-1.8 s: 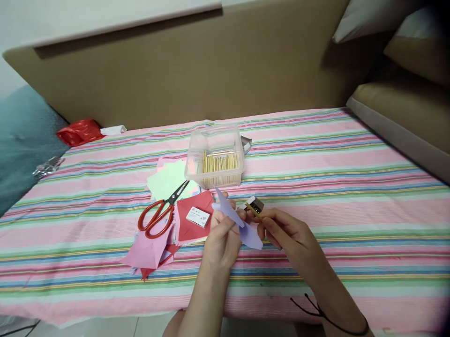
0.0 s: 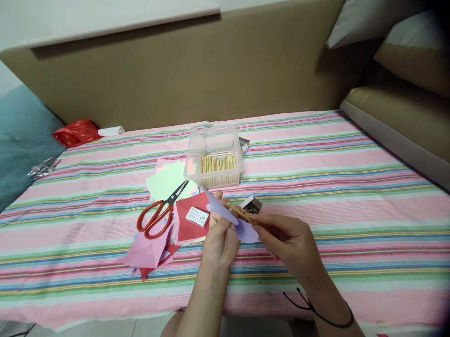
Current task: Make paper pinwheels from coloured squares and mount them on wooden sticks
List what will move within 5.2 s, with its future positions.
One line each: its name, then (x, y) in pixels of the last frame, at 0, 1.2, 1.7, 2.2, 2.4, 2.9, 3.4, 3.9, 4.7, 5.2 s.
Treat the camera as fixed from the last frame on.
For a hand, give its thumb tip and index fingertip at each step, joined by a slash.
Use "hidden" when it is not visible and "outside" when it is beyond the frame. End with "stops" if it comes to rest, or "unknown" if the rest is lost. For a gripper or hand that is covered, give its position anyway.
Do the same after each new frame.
purple paper pinwheel: (231, 218) (249, 218) (240, 222) (236, 221) (245, 216) (264, 181) (243, 188) (222, 183) (228, 175) (273, 152)
wooden stick: (247, 219) hidden (255, 223) (251, 223) (278, 232) (271, 218) (260, 221) (240, 210) (242, 203) (279, 181)
left hand: (232, 213)/(218, 190) (236, 211)/(223, 193) (238, 209)/(224, 193) (235, 210)/(222, 193) (236, 207)/(230, 194) (259, 206)/(259, 204) (254, 204)/(256, 204) (233, 195)/(237, 197) (247, 200)/(247, 203) (254, 208)/(252, 202)
right hand: (252, 228)/(245, 217) (260, 228)/(253, 213) (257, 230)/(248, 216) (254, 231)/(244, 217) (255, 227)/(247, 225) (266, 205)/(265, 209) (255, 212)/(252, 217) (247, 224)/(249, 231) (248, 226)/(246, 225) (279, 201)/(278, 203)

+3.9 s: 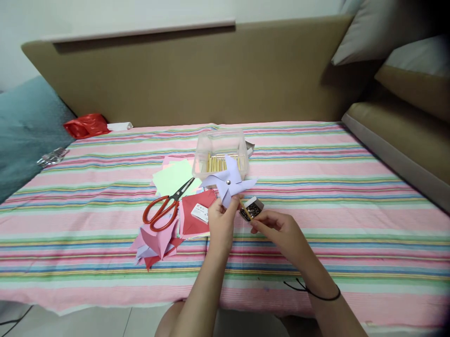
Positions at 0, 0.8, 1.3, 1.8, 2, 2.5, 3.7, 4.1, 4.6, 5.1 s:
purple paper pinwheel: (229, 182) (235, 174) (278, 156) (278, 167) (275, 170) stops
wooden stick: (244, 208) (246, 201) (281, 184) (281, 186) (279, 188) stops
small white labelled box: (200, 213) (200, 213) (200, 213) (200, 213) (200, 213) hidden (179, 203) (173, 203) (173, 203) (169, 199)
left hand: (239, 193)/(242, 195) (252, 198)/(252, 202) (258, 207)/(255, 201) (251, 204)/(249, 204) (244, 205)/(243, 204) (208, 196)/(210, 197) (178, 206)/(173, 204) (174, 205)/(168, 207) (174, 204)/(168, 206) (171, 200)/(169, 202)
right hand: (251, 221)/(252, 227) (251, 223)/(249, 223) (281, 202)/(279, 204) (282, 195)/(281, 203) (282, 196)/(281, 205) (281, 198)/(285, 209) (201, 230)/(201, 234) (201, 231)/(200, 235) (205, 229)/(201, 233) (210, 226)/(204, 229)

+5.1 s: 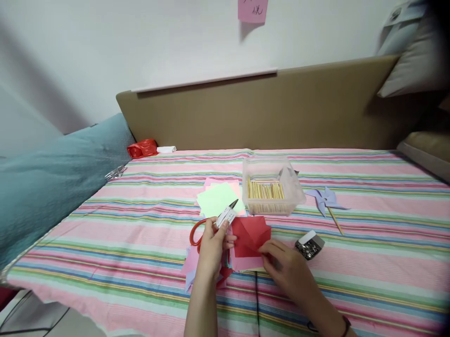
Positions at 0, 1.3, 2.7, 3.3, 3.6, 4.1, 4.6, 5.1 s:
small white labelled box: (225, 218) (249, 231) stops
red paper square with diagonal cuts: (252, 237) (330, 252) (327, 242) (328, 244) (330, 245) (333, 247) (329, 249) (329, 248)
left hand: (230, 220)/(223, 221) (272, 215)/(306, 232) (331, 243)/(318, 240) (327, 241)/(323, 242) (330, 240)/(329, 240) (334, 245)/(330, 244) (331, 247)/(319, 238) (334, 247)/(320, 237)
right hand: (266, 255)/(260, 257) (354, 252)/(345, 254) (362, 251)/(344, 238) (353, 246)/(343, 244) (346, 244)/(340, 242) (339, 247)/(350, 229) (338, 247)/(337, 231) (341, 244)/(341, 229)

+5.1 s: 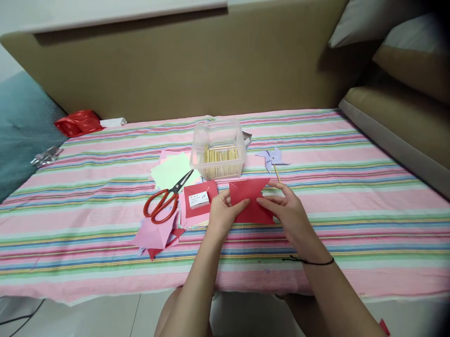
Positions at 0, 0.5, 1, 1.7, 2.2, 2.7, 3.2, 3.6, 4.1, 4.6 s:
left hand: (254, 198)/(248, 193) (252, 198)/(246, 193) (253, 199)/(246, 193) (242, 194)/(236, 187) (236, 185)/(244, 191) (249, 193)/(249, 197) (256, 201)/(251, 192) (254, 201)/(252, 190) (254, 198)/(248, 188) (256, 198)/(243, 192)
right hand: (260, 195)/(268, 184) (263, 194)/(269, 183) (257, 198)/(267, 183) (258, 199)/(267, 184) (256, 200)/(267, 187) (254, 204)/(264, 188) (256, 203)/(265, 186) (255, 204)/(264, 186) (256, 201)/(269, 185) (257, 200)/(270, 182)

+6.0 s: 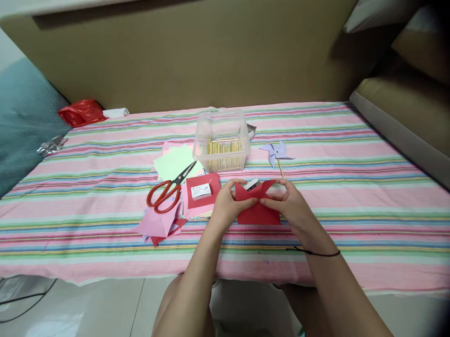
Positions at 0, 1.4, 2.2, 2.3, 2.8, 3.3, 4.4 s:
red paper square with diagonal cuts: (257, 201) (266, 194) (263, 195) (263, 195) (263, 195) (260, 194) (263, 197)
left hand: (262, 199)/(247, 186) (261, 197)/(260, 199) (264, 197)/(247, 186) (265, 194)/(241, 181) (265, 192)/(243, 181) (262, 190)/(237, 178) (266, 196)/(242, 181)
right hand: (260, 197)/(271, 183) (269, 190)/(281, 176) (264, 192)/(276, 176) (264, 192)/(276, 176) (265, 192)/(275, 176) (264, 192)/(273, 174) (265, 189)/(277, 174)

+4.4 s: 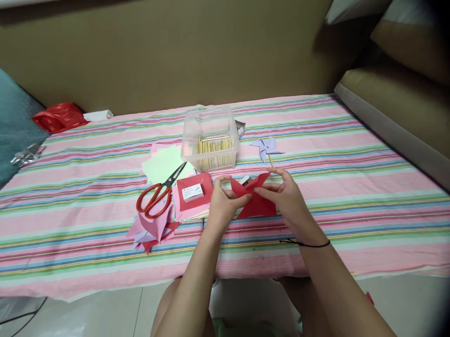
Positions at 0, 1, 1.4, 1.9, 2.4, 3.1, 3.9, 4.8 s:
red paper square with diagonal cuts: (254, 195) (226, 177) (232, 180) (241, 182) (243, 182) (244, 183) (243, 198) (207, 184)
left hand: (256, 193)/(233, 180) (226, 176)/(208, 181) (233, 178)/(213, 180) (243, 182)/(221, 180) (244, 183)/(221, 181) (247, 184)/(224, 183) (244, 196)/(223, 184) (206, 186)/(184, 184)
right hand: (255, 186)/(266, 171) (252, 183)/(250, 182) (244, 188)/(248, 187) (246, 187)/(248, 179) (248, 184)/(253, 179) (248, 184)/(264, 176) (244, 196)/(255, 179) (245, 189)/(242, 192)

